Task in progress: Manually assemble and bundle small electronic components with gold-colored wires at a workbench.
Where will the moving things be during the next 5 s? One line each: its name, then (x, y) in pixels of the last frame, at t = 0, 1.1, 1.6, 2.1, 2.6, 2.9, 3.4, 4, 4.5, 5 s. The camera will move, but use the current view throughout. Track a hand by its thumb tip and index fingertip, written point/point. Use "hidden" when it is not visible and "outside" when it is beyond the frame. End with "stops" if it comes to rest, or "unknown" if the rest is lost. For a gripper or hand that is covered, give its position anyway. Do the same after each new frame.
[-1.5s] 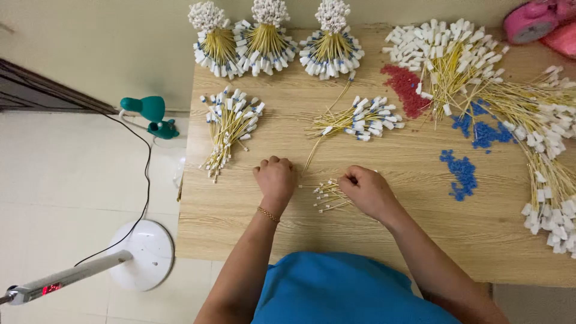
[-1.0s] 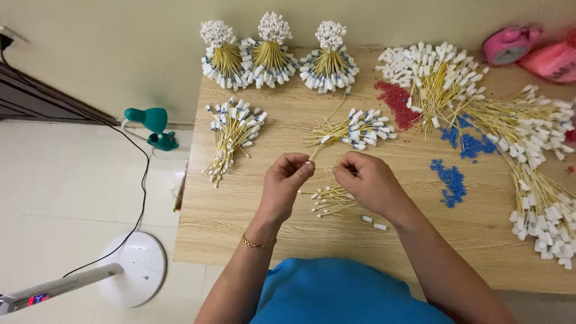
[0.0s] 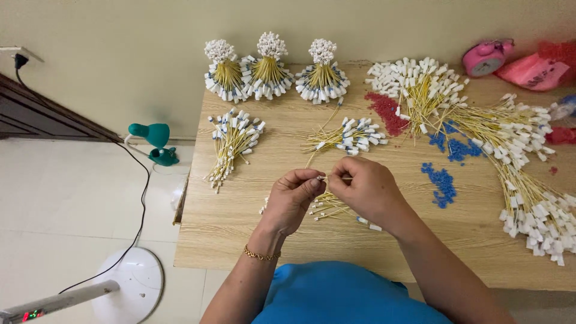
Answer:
gold wire with white and blue connector: (337, 178) (329, 193) hidden hidden hidden hidden hidden hidden hidden hidden
gold wire with white and blue connector: (313, 155) (313, 155) (306, 158) (340, 147) (335, 175) (333, 185) (332, 190) (334, 174) (321, 177) (317, 177)
left hand: (313, 181)/(316, 174) (315, 184)/(314, 178) (292, 171)/(290, 173) (321, 164)/(313, 160) (324, 176)/(322, 163) (325, 178)/(328, 180) (324, 178)/(331, 178) (295, 175)/(298, 176) (313, 174)/(316, 173) (315, 171)/(319, 173)
right hand: (330, 181)/(336, 179) (332, 189)/(338, 190) (331, 193)/(334, 190) (345, 150)/(342, 142) (343, 177)/(337, 160) (340, 182)/(333, 157) (338, 189)/(329, 157) (367, 175)/(360, 146) (325, 174)/(327, 173) (325, 176)/(329, 172)

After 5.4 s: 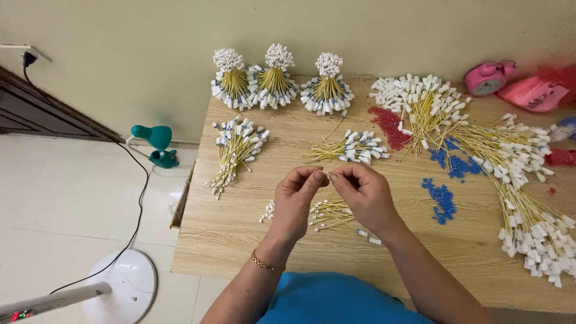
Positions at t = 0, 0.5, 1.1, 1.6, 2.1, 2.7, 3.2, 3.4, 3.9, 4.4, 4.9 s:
gold wire with white and blue connector: (332, 175) (330, 178) (333, 174) (332, 177) (333, 200) (335, 196) (332, 182) (333, 182) (339, 184) stops
left hand: (318, 175)/(321, 172) (315, 174)/(317, 177) (315, 175)/(318, 172) (315, 176)/(320, 176) (318, 205)/(322, 209) (290, 196)/(289, 195) (316, 185)/(319, 180) stops
right hand: (334, 179)/(334, 179) (331, 182)/(330, 181) (336, 178)/(336, 179) (334, 180)/(333, 183) (333, 204)/(335, 204) (333, 197)/(330, 200) (336, 184)/(336, 187) (337, 185)/(338, 187) stops

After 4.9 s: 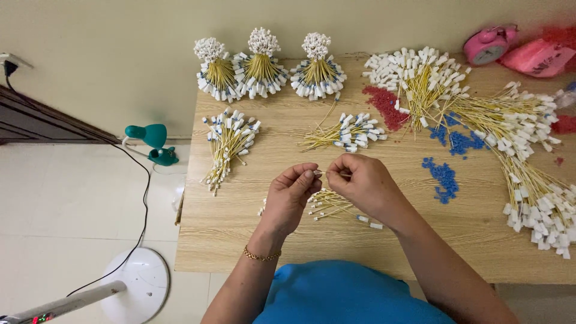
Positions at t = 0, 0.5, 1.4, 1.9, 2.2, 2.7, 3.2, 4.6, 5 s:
gold wire with white and blue connector: (335, 174) (335, 174) (332, 173) (332, 182) (334, 201) hidden hidden hidden hidden
gold wire with white and blue connector: hidden hidden hidden hidden hidden hidden (336, 154) (333, 164) (317, 169)
small white plastic cap: (317, 173) (319, 173) (321, 172) (324, 181) (323, 198) hidden hidden hidden hidden
left hand: (307, 174)/(313, 168) (311, 176)/(316, 170) (314, 177)/(318, 171) (319, 184)/(323, 180) (319, 203)/(322, 200) (309, 206)/(308, 197) (305, 195)/(302, 186) (299, 173)/(302, 174) (308, 174)/(309, 173)
right hand: (329, 177)/(334, 178) (328, 178)/(333, 178) (327, 173)/(330, 175) (329, 182)/(333, 183) (329, 196)/(335, 196) (340, 160)/(342, 157) (341, 154)/(346, 152) (365, 166)/(363, 153) (316, 173)/(318, 167)

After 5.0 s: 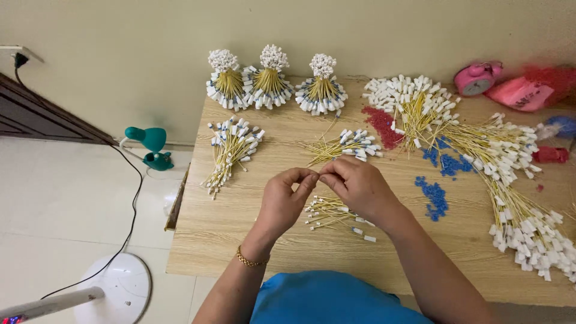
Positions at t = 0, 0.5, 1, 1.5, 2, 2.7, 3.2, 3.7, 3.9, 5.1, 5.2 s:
gold wire with white and blue connector: (323, 175) (324, 175) (323, 175) (332, 191) (334, 203) (333, 191) (327, 186) (330, 182) stops
left hand: (314, 179)/(314, 179) (311, 178)/(314, 175) (309, 175)/(313, 176) (292, 193)/(295, 191) (286, 193)/(283, 188) (285, 193)/(283, 192) (299, 177)/(297, 171) (308, 180)/(313, 175) stops
right hand: (323, 178)/(325, 173) (328, 177)/(330, 177) (327, 177)/(330, 178) (329, 194)/(333, 194) (331, 205)/(333, 207) (330, 192)/(333, 195) (330, 188)/(331, 192) (331, 186)/(335, 187) stops

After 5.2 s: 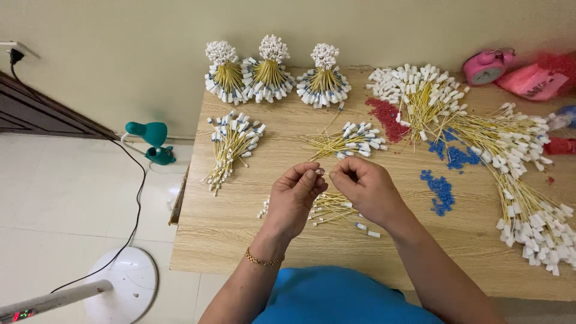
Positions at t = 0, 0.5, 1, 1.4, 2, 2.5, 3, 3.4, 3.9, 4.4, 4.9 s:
gold wire with white and blue connector: (332, 173) (332, 175) (332, 178) (336, 205) hidden hidden hidden hidden hidden hidden hidden
gold wire with white and blue connector: (333, 121) (333, 121) (333, 121) (333, 121) (330, 127) (331, 116) (354, 164) (332, 179) (332, 178) (331, 194) (341, 206)
small white plastic cap: (320, 171) (323, 173) (325, 176) (318, 200) hidden hidden hidden hidden hidden hidden hidden
left hand: (309, 173)/(315, 168) (312, 175)/(318, 169) (318, 179)/(322, 174) (317, 204)/(319, 204) (308, 215)/(309, 209) (326, 152)/(319, 129) (316, 174)/(315, 175) (324, 180)/(322, 177) (318, 178)/(320, 176) (320, 199)/(321, 200) (284, 199)/(281, 197)
right hand: (333, 176)/(335, 180) (334, 178)/(338, 180) (330, 177)/(334, 180) (334, 182)/(338, 188) (335, 129)/(330, 126) (343, 134)/(346, 126) (383, 170)/(388, 159) (332, 180)/(332, 174) (334, 179)/(333, 181) (333, 198)/(334, 199) (335, 214)/(337, 215)

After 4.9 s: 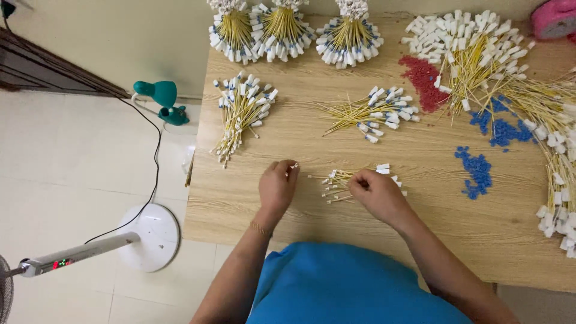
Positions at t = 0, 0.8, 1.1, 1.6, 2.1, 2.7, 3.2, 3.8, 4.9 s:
gold wire with white and blue connector: (356, 183) (356, 162) (355, 171) (357, 174) (361, 174) (363, 168) hidden hidden hidden
gold wire with white and blue connector: hidden hidden hidden hidden hidden hidden hidden (357, 129) (354, 161)
left hand: (297, 167)/(293, 165) (322, 151)/(324, 142) (331, 157)/(333, 150) (329, 161)/(335, 154) (331, 161)/(337, 154) (339, 165)/(343, 163) (328, 175)/(327, 168) (326, 171)/(325, 163) (343, 166)/(346, 164)
right hand: (351, 186)/(353, 187) (355, 159)/(355, 163) (354, 163)/(357, 167) (354, 166)/(358, 169) (356, 168)/(359, 168) (351, 168)/(354, 170) (377, 140)/(380, 137) (365, 133)/(368, 127) (354, 166)/(353, 160)

